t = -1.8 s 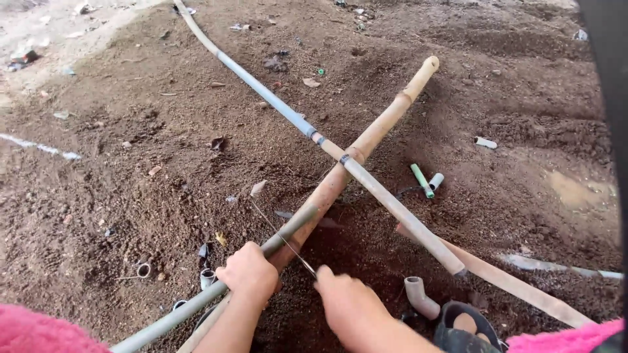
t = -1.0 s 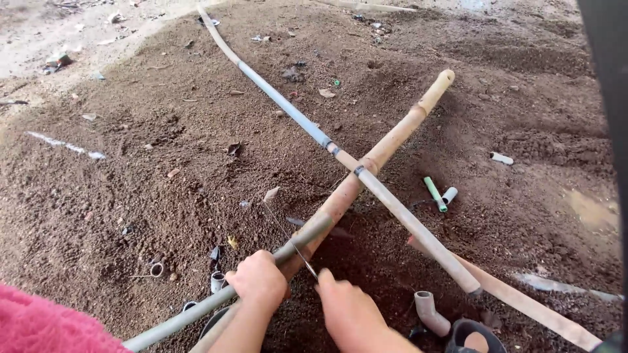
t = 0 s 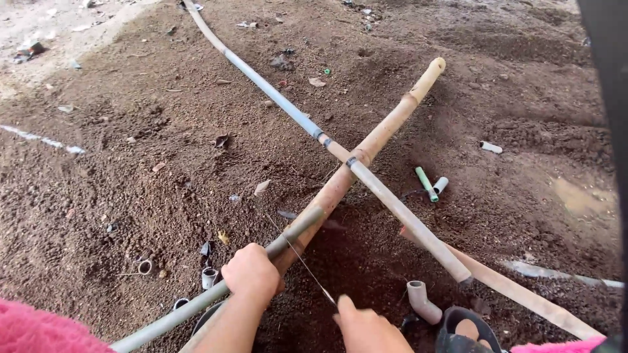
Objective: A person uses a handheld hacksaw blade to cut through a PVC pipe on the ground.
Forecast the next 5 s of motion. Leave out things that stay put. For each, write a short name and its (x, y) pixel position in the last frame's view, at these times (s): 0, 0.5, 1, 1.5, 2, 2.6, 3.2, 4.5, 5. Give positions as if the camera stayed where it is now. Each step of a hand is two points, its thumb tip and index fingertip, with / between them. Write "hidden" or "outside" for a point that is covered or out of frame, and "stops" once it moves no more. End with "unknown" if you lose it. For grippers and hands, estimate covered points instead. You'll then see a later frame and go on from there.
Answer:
hacksaw blade with black handle: (310, 272) (314, 275) (313, 275) (312, 275) (285, 234) (287, 235) (292, 245) (307, 265) (310, 274)
left hand: (272, 289)/(265, 274) (265, 271)/(266, 270) (271, 286)/(266, 272) (275, 288)/(262, 271) (269, 273)/(268, 272) (276, 289)/(273, 276) (278, 292)/(269, 276) (272, 281)/(261, 265) (268, 283)/(259, 266)
right hand: (339, 321)/(348, 325) (345, 324)/(354, 326) (343, 322)/(353, 324) (342, 323)/(352, 320) (308, 268)/(313, 274) (308, 271)/(315, 278) (313, 283)/(324, 285) (333, 309)/(346, 317) (338, 321)/(350, 324)

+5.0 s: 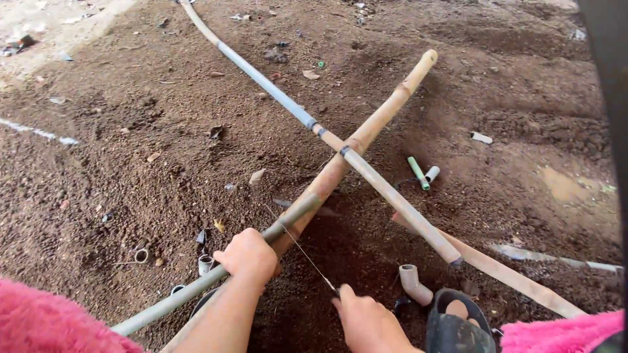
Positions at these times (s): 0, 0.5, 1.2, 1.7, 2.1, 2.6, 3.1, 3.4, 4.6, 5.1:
hacksaw blade with black handle: (311, 261) (313, 260) (296, 228) (329, 264) (345, 275) (360, 261) (370, 224) (403, 189) (312, 261) (316, 269)
gray-green PVC pipe: (212, 277) (216, 274) (223, 275) (212, 274) (213, 289) (209, 276) (211, 265) (212, 272) (218, 272) (224, 271)
left hand: (269, 270)/(260, 254) (271, 267)/(266, 254) (272, 258)/(272, 253) (271, 272)/(264, 259) (284, 266)/(272, 237) (276, 237)/(270, 231) (278, 218)/(270, 229) (278, 236)/(281, 224) (254, 266)/(248, 253) (284, 282)/(259, 261)
right hand: (338, 306)/(350, 309) (339, 304)/(351, 311) (318, 267)/(326, 276) (365, 304)/(368, 321) (375, 311)/(387, 341) (401, 279)/(404, 312) (382, 273)/(378, 303) (399, 226)/(387, 240) (356, 316)/(359, 315) (349, 332)/(356, 323)

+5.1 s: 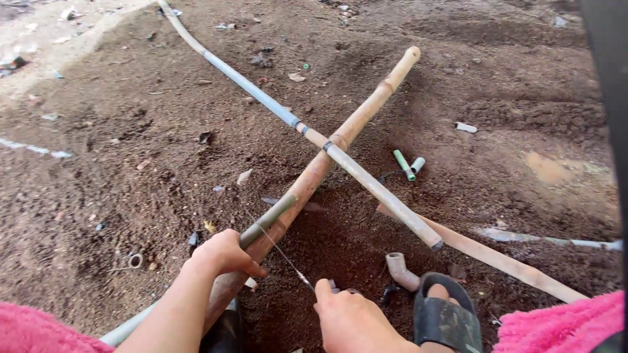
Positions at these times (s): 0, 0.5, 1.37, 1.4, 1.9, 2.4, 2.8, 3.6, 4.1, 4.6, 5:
hacksaw blade with black handle: (287, 259) (285, 260) (263, 243) (265, 247) (276, 267) (261, 269) (273, 270) (261, 278) (261, 271) (266, 268) (268, 265)
gray-green PVC pipe: (201, 272) (198, 281) (197, 295) (201, 297) (220, 316) (196, 317) (213, 305) (197, 313) (194, 322) (198, 318) (196, 309)
left hand: (261, 276)/(237, 259) (255, 274)/(243, 264) (259, 286)/(245, 276) (260, 288)/(247, 278) (276, 311)/(264, 299) (258, 311)/(241, 297) (264, 317)/(253, 302) (249, 325)/(242, 305) (251, 326)/(242, 308) (259, 322)/(247, 300) (259, 308)/(248, 289)
right hand: (322, 314)/(329, 305) (315, 299)/(329, 308) (293, 284)/(306, 287) (293, 286)/(306, 288) (295, 313)/(313, 324) (284, 315)/(301, 322) (289, 335)/(306, 328) outside/(294, 320) (295, 336)/(295, 319) (305, 337)/(302, 321) (298, 318)/(306, 316)

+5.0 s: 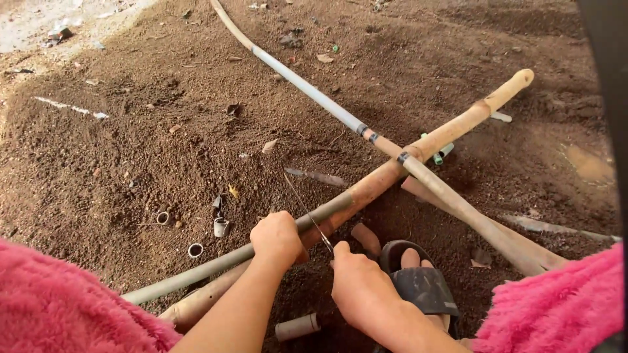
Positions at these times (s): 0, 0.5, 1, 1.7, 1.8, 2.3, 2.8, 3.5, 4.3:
right hand: (338, 271)/(345, 271) (346, 271)/(356, 281) (342, 279)/(350, 277) (351, 287)/(346, 285) (351, 289)/(348, 285) (341, 288)/(342, 282) (355, 283)/(362, 269) (354, 291)/(351, 254) (350, 270)/(345, 280)

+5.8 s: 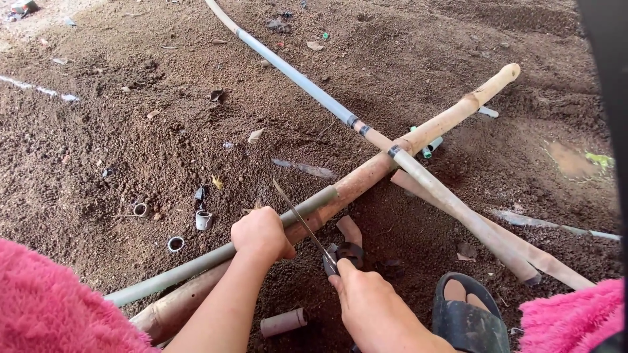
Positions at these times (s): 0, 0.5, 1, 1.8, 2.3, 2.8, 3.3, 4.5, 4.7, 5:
hacksaw blade with black handle: (310, 231) (292, 203) (288, 203) (298, 206) (300, 225) (311, 229) (283, 200) (294, 216) (288, 201) (290, 207)
gray-green PVC pipe: (225, 252) (229, 253) (229, 256) (237, 256) (227, 250) (225, 250) (227, 250) (224, 254) stops
left hand: (289, 259)/(271, 241) (289, 258)/(277, 242) (286, 257)/(277, 244) (283, 251)/(272, 237) (287, 255)/(273, 237) (287, 255)/(272, 239) (288, 255)/(274, 240) (286, 256)/(271, 241) (287, 256)/(278, 242) (278, 246)/(275, 239)
right hand: (338, 282)/(341, 290) (313, 244)/(319, 253) (310, 243)/(316, 253) (301, 260)/(306, 269) (317, 273)/(323, 287) (357, 283)/(333, 231) (333, 262)/(306, 217) (342, 278)/(320, 236) (331, 261)/(308, 219) (336, 270)/(310, 224)

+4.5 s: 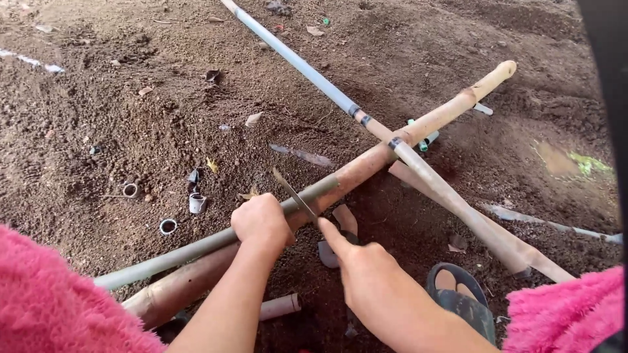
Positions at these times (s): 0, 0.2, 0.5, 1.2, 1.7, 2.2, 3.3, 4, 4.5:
hacksaw blade with black handle: (300, 202) (294, 187) (297, 193) (306, 203) (308, 203) (306, 200) (296, 183) (306, 201) (306, 202)
right hand: (347, 266)/(325, 224) (336, 249)/(313, 206) (340, 258)/(315, 212) (359, 279)/(331, 229) (358, 275)/(332, 228) (353, 270)/(330, 225) (335, 236)/(314, 200) (366, 287)/(333, 224) (368, 291)/(330, 226)

